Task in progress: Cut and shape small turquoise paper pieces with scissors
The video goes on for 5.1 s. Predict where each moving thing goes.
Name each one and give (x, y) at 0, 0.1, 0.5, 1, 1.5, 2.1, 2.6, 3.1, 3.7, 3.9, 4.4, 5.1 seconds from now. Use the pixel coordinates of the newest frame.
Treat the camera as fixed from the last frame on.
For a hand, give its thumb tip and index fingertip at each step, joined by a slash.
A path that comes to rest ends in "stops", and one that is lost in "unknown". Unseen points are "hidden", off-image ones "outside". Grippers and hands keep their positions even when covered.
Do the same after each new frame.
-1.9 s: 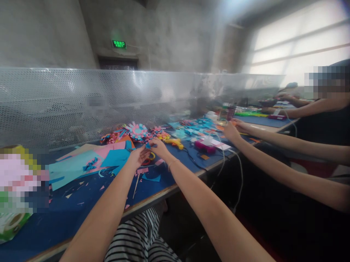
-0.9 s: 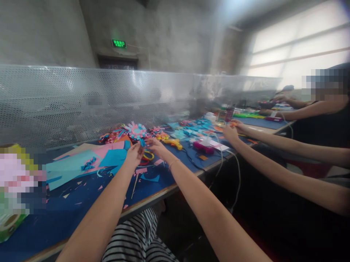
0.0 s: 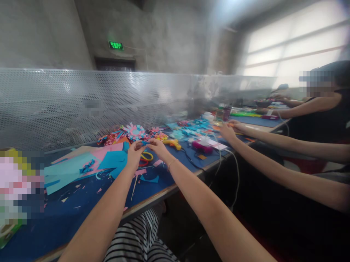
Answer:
left hand: (147, 146)/(143, 141) (147, 147)/(144, 140) (147, 147)/(145, 142) (145, 148)/(146, 142) (146, 148)/(148, 148) (147, 148)/(148, 149) (147, 150)/(146, 152) (149, 149)/(147, 150) (148, 148)/(146, 150) (148, 147)/(145, 148) (143, 145)/(144, 144) (144, 149)/(145, 145)

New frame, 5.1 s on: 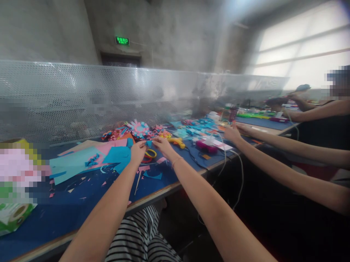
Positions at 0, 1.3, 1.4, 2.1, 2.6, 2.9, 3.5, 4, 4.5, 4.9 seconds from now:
left hand: (148, 146)/(149, 142) (149, 145)/(144, 139) (149, 145)/(144, 138) (150, 141)/(145, 139) (149, 142)/(141, 137) (150, 142)/(142, 135) (151, 142)/(144, 139) (151, 142)/(151, 141) stops

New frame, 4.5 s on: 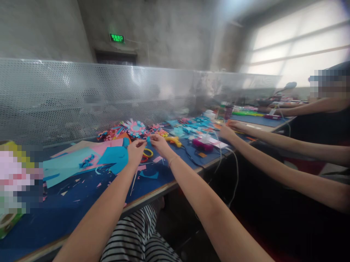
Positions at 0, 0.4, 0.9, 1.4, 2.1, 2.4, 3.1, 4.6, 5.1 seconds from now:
small turquoise paper piece: (148, 140) (149, 140) (150, 139) (147, 141) (146, 142) (147, 141) (146, 143) (122, 145) (123, 146)
left hand: (146, 143)/(147, 142) (148, 143)/(147, 141) (148, 144)/(150, 141) (147, 142)/(146, 140) (146, 142)/(144, 142) (146, 142)/(146, 143) (146, 142)/(145, 142) (124, 147)/(122, 147) (124, 149)/(123, 149)
right hand: (148, 141)/(149, 137) (148, 143)/(148, 137) (150, 140)/(150, 136) (149, 142)/(149, 139) (147, 142)/(147, 140) (147, 141)/(147, 140) (147, 142)/(146, 140) (124, 146)/(125, 144) (127, 150)/(125, 146)

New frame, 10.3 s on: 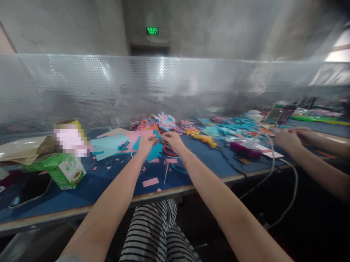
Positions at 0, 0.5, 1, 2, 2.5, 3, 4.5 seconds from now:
left hand: (159, 139)/(158, 137) (160, 140)/(159, 137) (161, 141)/(159, 141) (117, 113)/(105, 98) (74, 133)/(68, 125) (88, 101)/(93, 107) (154, 143)/(151, 146)
right hand: (161, 137)/(162, 137) (159, 138)/(160, 139) (160, 140)/(160, 142) (159, 140)/(161, 143) (159, 139)/(161, 141) (160, 139)/(161, 141) (155, 143)/(156, 143)

